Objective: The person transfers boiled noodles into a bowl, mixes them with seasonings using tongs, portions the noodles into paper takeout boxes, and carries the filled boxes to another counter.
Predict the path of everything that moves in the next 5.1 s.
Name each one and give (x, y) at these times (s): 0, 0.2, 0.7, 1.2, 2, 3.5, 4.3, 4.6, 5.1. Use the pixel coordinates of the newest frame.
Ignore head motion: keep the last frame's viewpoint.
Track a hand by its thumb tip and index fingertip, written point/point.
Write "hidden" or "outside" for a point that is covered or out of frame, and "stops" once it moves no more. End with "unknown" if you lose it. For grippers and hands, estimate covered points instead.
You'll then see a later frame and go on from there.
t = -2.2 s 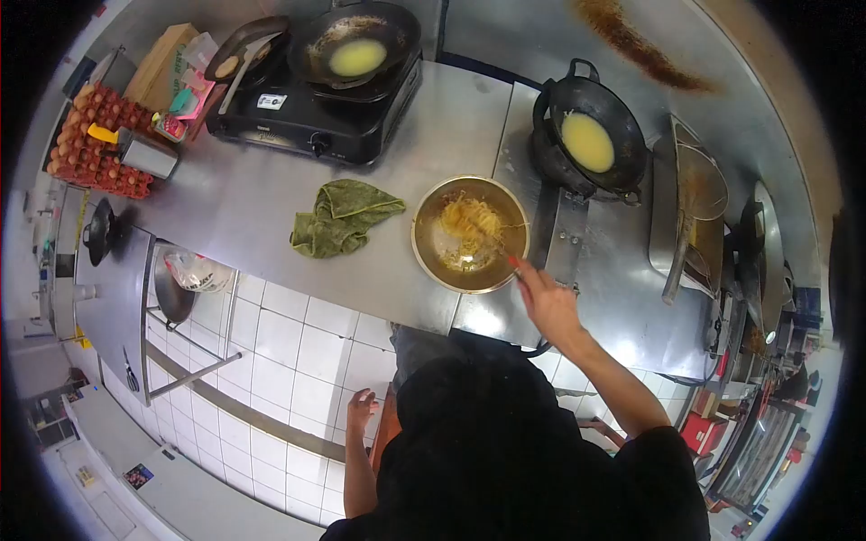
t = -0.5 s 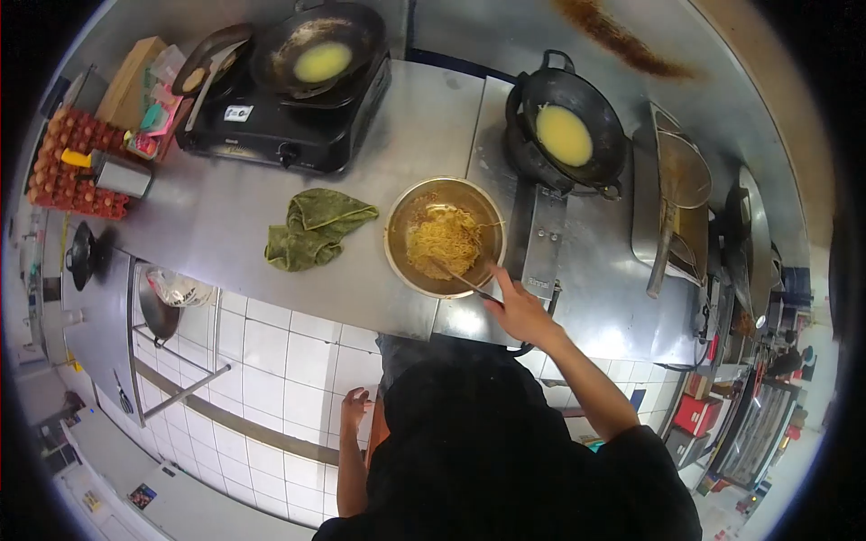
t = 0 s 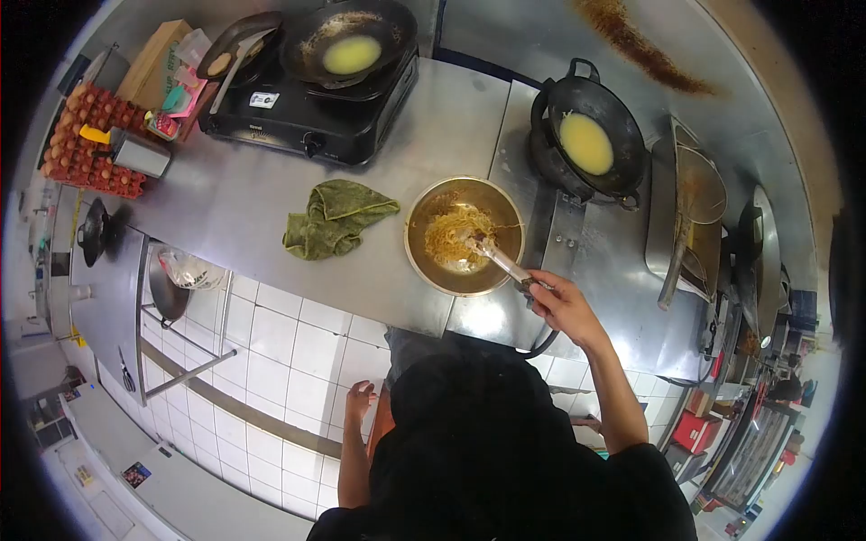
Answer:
red-handled metal tongs: (503, 262) (501, 269) (476, 253) (508, 264) (501, 248) (480, 250) (467, 276) (460, 241) (464, 268)
bunch of yellow noodles: (457, 235) (459, 241) (458, 238) (455, 237) (456, 229) (456, 236) (436, 232) (437, 227) (435, 221)
left hand: (372, 386)/(369, 382) (375, 381)/(373, 378) (371, 385)/(368, 382) (377, 385)/(375, 381) (373, 384)/(372, 381) (349, 373)/(348, 370) (343, 285)/(353, 282) (434, 262)/(423, 236) (431, 274)/(422, 243)
right hand: (530, 286)/(520, 279) (524, 290)/(522, 270) (492, 281)/(497, 266) (528, 282)/(528, 272) (519, 283)/(523, 256) (491, 281)/(499, 267) (468, 311)/(473, 289) (459, 274)/(471, 262) (469, 312)/(479, 298)

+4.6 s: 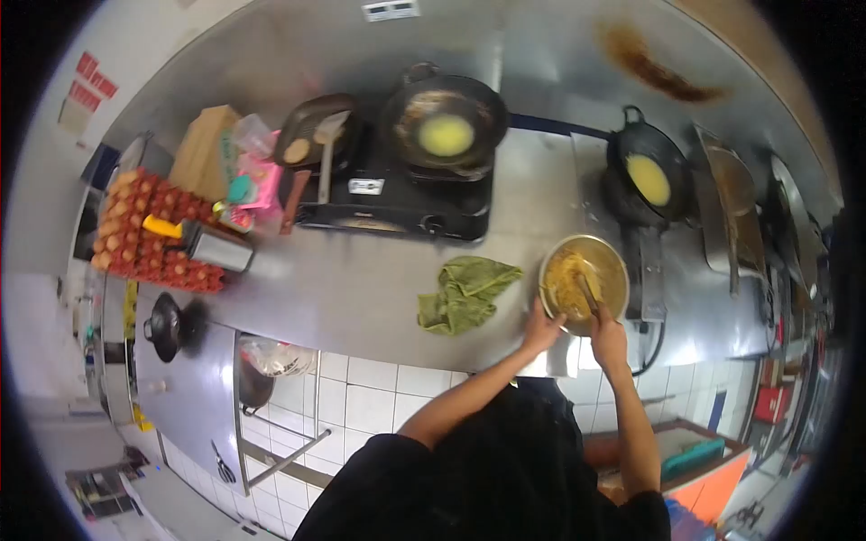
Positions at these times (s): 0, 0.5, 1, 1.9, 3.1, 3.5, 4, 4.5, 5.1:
stainless steel mixing bowl: (585, 284) (585, 284) (600, 305) (735, 425) (762, 474) (746, 485) (737, 490) stops
red-handled metal tongs: (587, 291) (601, 312) (597, 308) (735, 440) (757, 480) (754, 484) (748, 478) (748, 489) (771, 492)
bunch of yellow noodles: (571, 284) (572, 281) (581, 302) (722, 421) (761, 468) (746, 480) (736, 486) stops
left hand: (563, 313)/(546, 293) (566, 324)/(548, 300) (567, 329)/(563, 307) (726, 419)/(729, 397) (770, 456)/(768, 459) (757, 469)/(752, 475) (749, 481)/(739, 488) (730, 522)/(722, 518) (732, 515)/(720, 527)
right hand: (593, 318)/(598, 306) (614, 346)/(616, 333) (596, 338)/(608, 316) (732, 455)/(727, 456) (758, 479)/(755, 481) (757, 481)/(753, 484) (754, 471)/(749, 473) (758, 477)/(753, 478) unknown

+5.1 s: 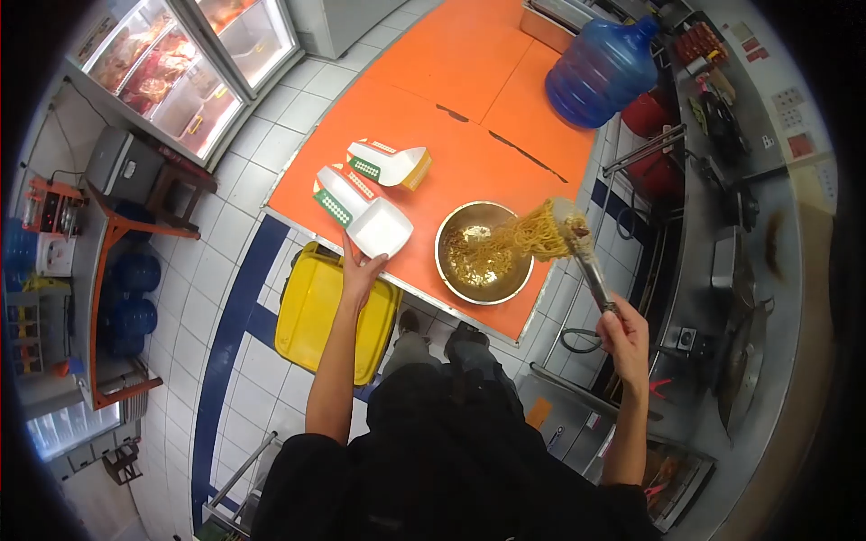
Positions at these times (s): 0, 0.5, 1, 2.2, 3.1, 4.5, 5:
red-handled metal tongs: (589, 264) (670, 258) (739, 236) (706, 228) (679, 269) (405, 238) (406, 242)
paper takeout box: (365, 215) (393, 228) (396, 228) (389, 224) (501, 218) (373, 219) (370, 214)
bunch of yellow noodles: (539, 233) (617, 215) (675, 186) (635, 177) (620, 217) (356, 215) (371, 196)
left hand: (385, 256)/(346, 232) (414, 276)/(382, 239) (416, 277)/(389, 239) (408, 273)/(378, 233) (502, 286)/(478, 223) (396, 264)/(362, 231) (392, 263)/(358, 228)
right hand: (604, 315)/(599, 292) (671, 327)/(661, 297) (733, 330)/(720, 290) (711, 313)/(694, 278) (691, 345)/(678, 308) (433, 261)/(426, 247) (434, 268)/(430, 255)

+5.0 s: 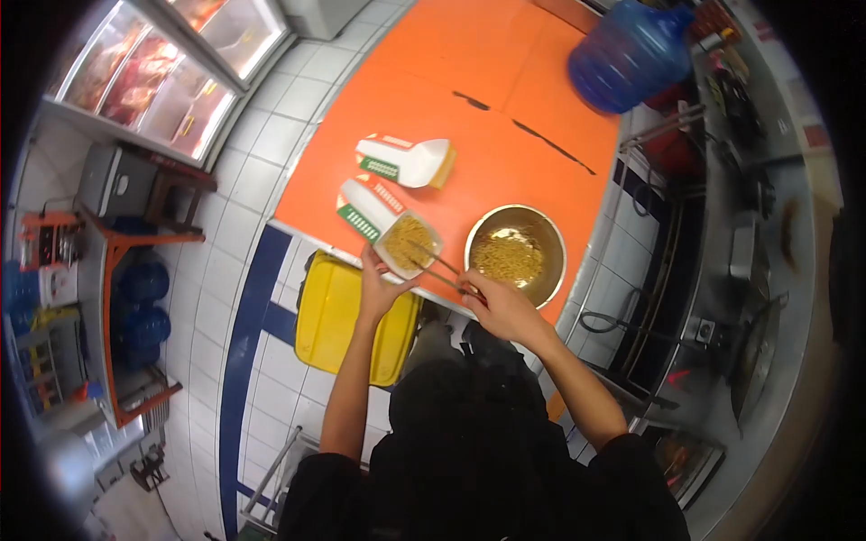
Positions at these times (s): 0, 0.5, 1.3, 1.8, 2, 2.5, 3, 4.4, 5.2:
red-handled metal tongs: (440, 269) (530, 294) (559, 298) (632, 312) (670, 315) (672, 312) (555, 291) (538, 296) (539, 290)
paper takeout box: (406, 161) (406, 161) (436, 143) (474, 188) (485, 198) (528, 219) (528, 229) (472, 158) (458, 163)
bunch of yellow noodles: (507, 258) (507, 258) (518, 256) (592, 247) (630, 237) (621, 227) (519, 260) (467, 186) (458, 189)
bunch of yellow noodles: (407, 245) (432, 247) stops
left hand: (420, 281)/(379, 244) (413, 193)/(416, 209) (462, 185)/(428, 165) (469, 231)/(449, 192) (470, 226)/(457, 198) (502, 235)/(500, 211) (497, 251)/(500, 228) (443, 170)/(447, 155) (443, 190)/(441, 179)
right hand: (472, 298)/(466, 282) (538, 325)/(543, 310) (569, 331)/(573, 309) (638, 354)/(647, 324) (668, 360)/(679, 328) (673, 363)/(677, 327) (572, 336)/(572, 314) (550, 328)/(550, 319) (555, 325)/(561, 306)

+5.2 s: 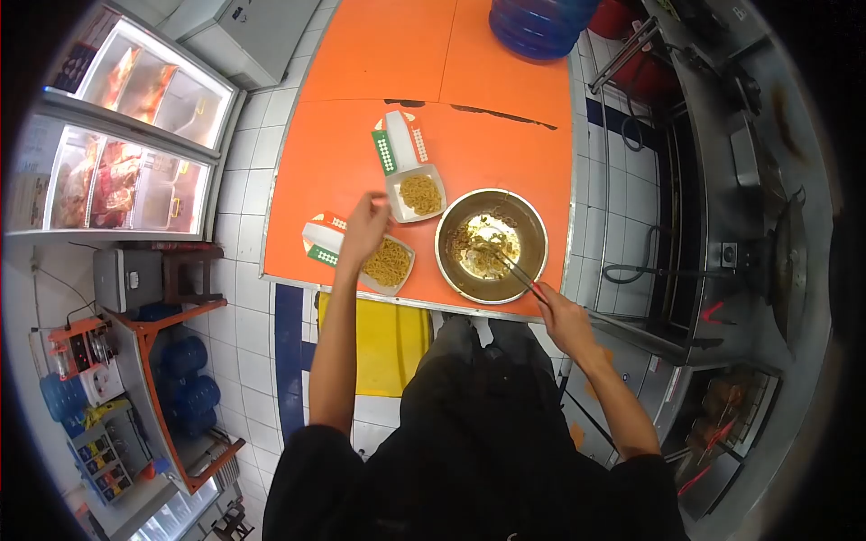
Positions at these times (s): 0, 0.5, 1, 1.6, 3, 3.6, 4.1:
stainless steel mixing bowl: (491, 246) (492, 249) (482, 246) (474, 244) stops
red-handled metal tongs: (516, 272) (516, 280) (514, 284) (486, 266) (439, 216) (481, 254) (490, 268)
left hand: (387, 206)/(385, 195) (464, 304)/(458, 290) (460, 299)/(445, 284) (455, 296)/(441, 282) (424, 343)/(417, 331) (468, 307)/(452, 290) (468, 307)/(452, 290)
right hand: (542, 304)/(543, 282) (541, 308)/(537, 287) (538, 301)/(539, 289) (518, 307)/(517, 285) (465, 239)/(452, 219) (508, 282)/(499, 265) (525, 291)/(513, 269)

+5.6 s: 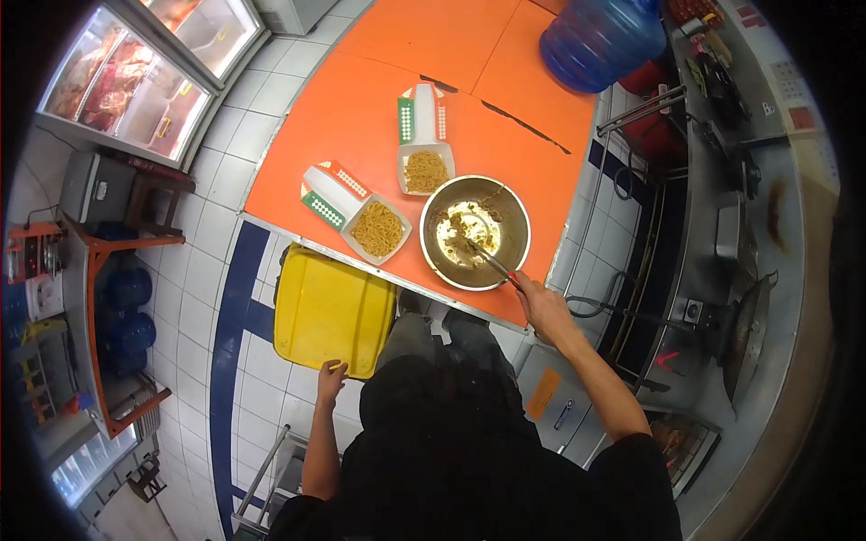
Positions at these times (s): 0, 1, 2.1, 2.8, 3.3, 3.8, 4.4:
red-handled metal tongs: (494, 264) (443, 187) (435, 188) (485, 188) (526, 237) (515, 256) (507, 263)
left hand: (346, 364)/(339, 361) (349, 372)/(341, 369) (454, 292)/(439, 263) (448, 291)/(433, 268) (451, 293)/(429, 262) stops
right hand: (519, 293)/(517, 273) (464, 212)/(457, 190) (467, 201)/(461, 185) (512, 212)/(505, 189) (545, 269)/(544, 246) (533, 283)/(529, 259) (523, 294)/(527, 283)

